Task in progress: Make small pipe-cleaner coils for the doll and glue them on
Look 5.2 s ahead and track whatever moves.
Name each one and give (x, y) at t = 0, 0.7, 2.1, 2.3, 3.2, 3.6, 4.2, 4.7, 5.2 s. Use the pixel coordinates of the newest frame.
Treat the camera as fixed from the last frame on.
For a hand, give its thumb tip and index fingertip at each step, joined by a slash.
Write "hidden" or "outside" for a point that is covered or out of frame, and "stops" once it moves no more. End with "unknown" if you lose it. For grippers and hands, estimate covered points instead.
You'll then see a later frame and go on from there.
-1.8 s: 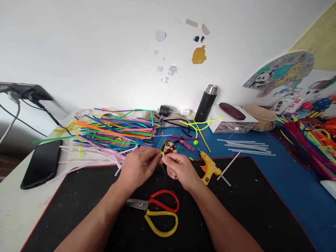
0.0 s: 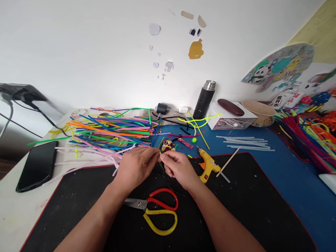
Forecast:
yellow pipe cleaner with coiled end: (160, 153) (160, 154) (155, 147) (155, 147) (161, 153) (155, 168) (157, 167) (162, 167) (162, 168)
left hand: (157, 154)/(159, 155) (157, 154)/(158, 157) (151, 147)/(153, 147) (151, 148)/(153, 147) (157, 153)/(159, 154) (163, 154)/(162, 160) (165, 155)/(161, 162) (168, 158)/(164, 162) (163, 150)/(160, 153)
right hand: (159, 154)/(159, 162) (159, 154)/(158, 163) (176, 142)/(170, 147) (184, 137)/(178, 141) (164, 154)/(162, 155) (166, 154)/(164, 155) (166, 155)/(165, 158) (167, 154)/(167, 158) (159, 157)/(161, 159)

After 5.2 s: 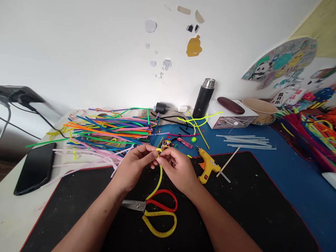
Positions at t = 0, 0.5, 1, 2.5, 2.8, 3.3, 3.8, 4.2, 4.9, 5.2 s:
yellow pipe cleaner with coiled end: (161, 169) (158, 171) (156, 169) (158, 158) (158, 159) (157, 159) (155, 160) (156, 160) (157, 156) (158, 156)
left hand: (161, 151)/(159, 154) (160, 151)/(158, 157) (153, 146)/(150, 152) (159, 154)/(152, 159) (159, 155)/(153, 159) (157, 154)/(153, 159) (155, 156)/(152, 161) (156, 155)/(151, 160) (158, 155)/(156, 156) (161, 156)/(156, 159)
right hand: (158, 158)/(159, 160) (155, 160)/(159, 165) (151, 167)/(155, 165) (162, 158)/(159, 160) (162, 158)/(158, 160) (160, 159)/(158, 162) (158, 161)/(155, 164) (160, 160)/(157, 164) (160, 160)/(157, 162) (161, 160)/(158, 161)

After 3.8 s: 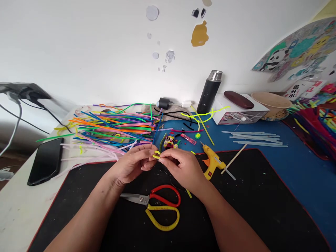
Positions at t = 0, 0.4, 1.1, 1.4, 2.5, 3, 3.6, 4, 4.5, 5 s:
yellow pipe cleaner with coiled end: (158, 156) (159, 155) (160, 151) (160, 152) (160, 155) (161, 153) (160, 151) (171, 171) stops
left hand: (158, 152)/(154, 157) (159, 151)/(153, 156) (161, 151)/(158, 152) (163, 152)/(159, 155) (162, 154)/(158, 161) (163, 151)/(161, 157) (162, 150)/(160, 155) (165, 153)/(161, 159) (165, 152)/(161, 155) (165, 151)/(162, 153)
right hand: (160, 157)/(157, 160) (162, 156)/(159, 159) (163, 156)/(160, 158) (163, 156)/(161, 157) (164, 157)/(163, 160) (165, 155)/(164, 157) (162, 155)/(162, 158) (162, 152)/(164, 158) stops

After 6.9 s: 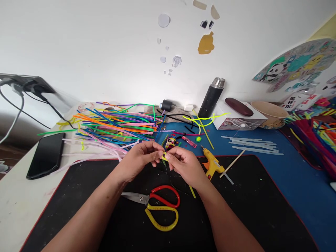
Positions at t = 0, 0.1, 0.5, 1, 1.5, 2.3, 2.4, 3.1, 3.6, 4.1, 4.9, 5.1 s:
yellow pipe cleaner with coiled end: (165, 159) (165, 159) (163, 165) (167, 158) (176, 167) (176, 173) (176, 173) (176, 173) (175, 172) (164, 165) (172, 159) (156, 121)
left hand: (167, 153)/(164, 153) (166, 154)/(165, 153) (165, 161)/(165, 161) (146, 141)/(145, 137) (162, 150)/(160, 147) (164, 161)/(169, 154) (164, 161)/(169, 154) (166, 161)/(167, 158) (165, 162)/(166, 159) (162, 164)/(165, 160) (154, 149)/(152, 146) (141, 132)/(137, 130)
right hand: (165, 154)/(166, 160) (164, 155)/(165, 161) (160, 161)/(165, 168) (186, 138)/(182, 144) (171, 147)/(169, 154) (163, 157)/(164, 162) (163, 157)/(164, 162) (163, 157)/(165, 163) (163, 157)/(164, 163) (162, 158)/(164, 164) (191, 139)/(188, 144) (166, 177)/(166, 179)

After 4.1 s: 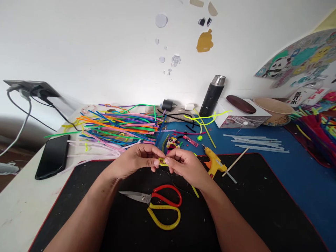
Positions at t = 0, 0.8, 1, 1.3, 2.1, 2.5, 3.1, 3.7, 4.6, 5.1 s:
yellow pipe cleaner with coiled end: (165, 164) (172, 158) (156, 121) (147, 111) (133, 102) (138, 103) (147, 111) (146, 114) (157, 118) (159, 120)
scissors with red and yellow handles: (156, 202) (156, 202) (156, 202) (157, 202) (155, 231) (171, 190) (165, 165) (159, 168) (158, 164) (159, 165)
left hand: (162, 163)/(165, 159) (155, 148)/(153, 146) (141, 131)/(137, 130) (137, 129)/(132, 129) (131, 126)/(128, 126) (131, 127)/(130, 128) (134, 127)/(134, 129) (134, 126)/(133, 129) (141, 130)/(139, 134) (144, 132)/(142, 134)
right hand: (163, 157)/(165, 163) (191, 138)/(188, 143) (166, 176)/(166, 178) (164, 211)/(156, 198) outside/(150, 221) (169, 188)/(160, 188) (171, 157)/(155, 167) (162, 164)/(149, 159) (155, 161)/(148, 155) (155, 162)/(148, 157)

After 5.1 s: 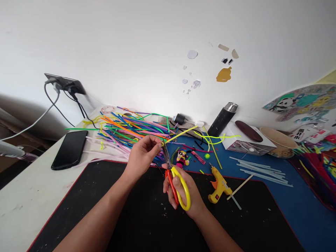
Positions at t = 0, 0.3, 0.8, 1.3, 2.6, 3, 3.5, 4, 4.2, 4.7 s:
yellow pipe cleaner with coiled end: (180, 134) (180, 136) (179, 137) (162, 144) (173, 164) (174, 165) (180, 166) stops
scissors with red and yellow handles: (174, 176) (175, 177) (174, 177) (175, 179) (152, 224) stops
left hand: (165, 143)/(161, 144) (165, 144)/(162, 145) (166, 144)/(162, 145) (163, 143)/(160, 144) (178, 162)/(173, 159) (179, 161)/(176, 159) (183, 168)/(183, 164) (185, 170)/(183, 166) stops
right hand: (174, 174)/(161, 167) (170, 171)/(161, 167) (168, 171)/(160, 169) (168, 174)/(161, 171) (176, 160)/(174, 166) (177, 162)/(176, 169) (182, 164)/(181, 170) stops

